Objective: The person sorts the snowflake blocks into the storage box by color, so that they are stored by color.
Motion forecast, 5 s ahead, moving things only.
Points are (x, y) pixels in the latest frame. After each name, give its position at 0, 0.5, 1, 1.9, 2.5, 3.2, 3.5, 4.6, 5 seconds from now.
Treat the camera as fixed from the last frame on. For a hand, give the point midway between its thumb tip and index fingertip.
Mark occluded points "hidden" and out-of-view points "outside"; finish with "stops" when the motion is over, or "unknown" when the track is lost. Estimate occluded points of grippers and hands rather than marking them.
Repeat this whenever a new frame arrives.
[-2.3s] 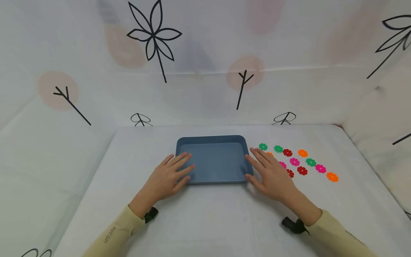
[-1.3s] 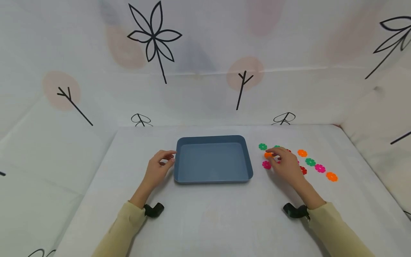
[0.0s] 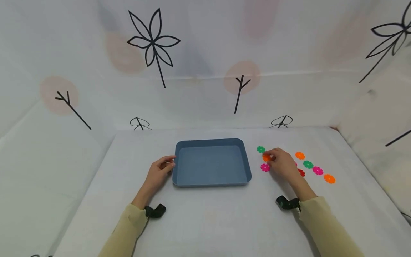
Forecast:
orange snowflake block: (266, 158) (266, 158) (267, 158) (259, 154) (227, 151) (203, 149) (197, 152) (191, 154) (191, 153)
right hand: (272, 159) (272, 160) (272, 159) (267, 153) (234, 149) (210, 149) (204, 151) (197, 152) (198, 152)

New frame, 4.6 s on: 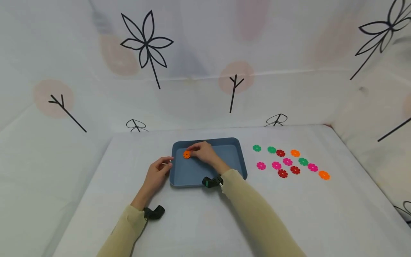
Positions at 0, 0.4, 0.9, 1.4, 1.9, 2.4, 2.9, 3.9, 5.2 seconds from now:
right hand: (194, 152) (195, 152) (195, 153) (195, 153) (195, 152) (199, 146) (227, 135) (308, 149) (303, 154)

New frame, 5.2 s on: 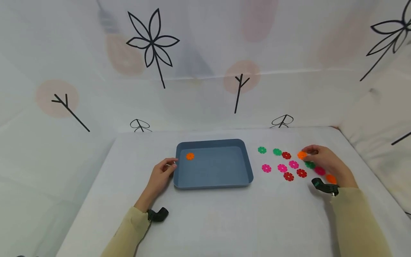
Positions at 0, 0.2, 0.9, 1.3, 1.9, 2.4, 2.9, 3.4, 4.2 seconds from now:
orange snowflake block: (302, 155) (303, 155) (303, 154) (297, 148) (264, 138) (225, 147) (204, 157) (193, 164) (191, 164)
right hand: (310, 156) (311, 156) (312, 152) (305, 145) (272, 137) (233, 145) (211, 155) (200, 162) (197, 162)

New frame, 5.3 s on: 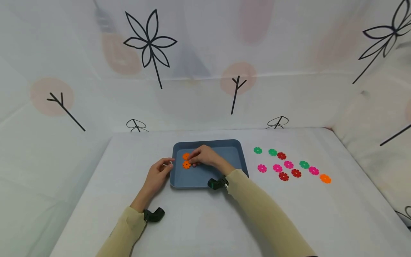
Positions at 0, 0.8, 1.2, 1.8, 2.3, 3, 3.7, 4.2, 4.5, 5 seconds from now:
right hand: (194, 162) (213, 147) (242, 141) (310, 156) (333, 171) (333, 174) (333, 176) (334, 178) (334, 178) (334, 173)

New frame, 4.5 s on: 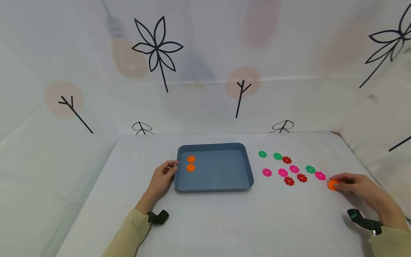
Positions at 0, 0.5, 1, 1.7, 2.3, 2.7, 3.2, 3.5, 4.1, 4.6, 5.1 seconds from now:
orange snowflake block: (333, 185) (333, 182) (325, 172) (270, 165) (229, 167) (212, 170) (204, 171) (198, 173) (195, 175) stops
right hand: (341, 183) (342, 179) (334, 168) (277, 163) (235, 166) (218, 168) (209, 168) (202, 170) (199, 172) stops

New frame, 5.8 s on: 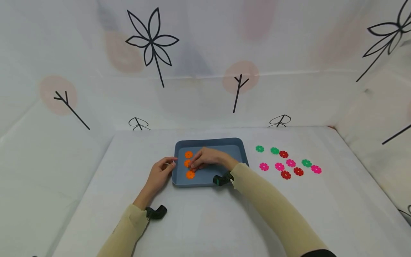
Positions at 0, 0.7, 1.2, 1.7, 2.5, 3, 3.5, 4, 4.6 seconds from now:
right hand: (195, 168) (199, 164) (229, 145) (272, 144) (280, 150) (279, 150) (279, 150) (280, 150) (283, 151)

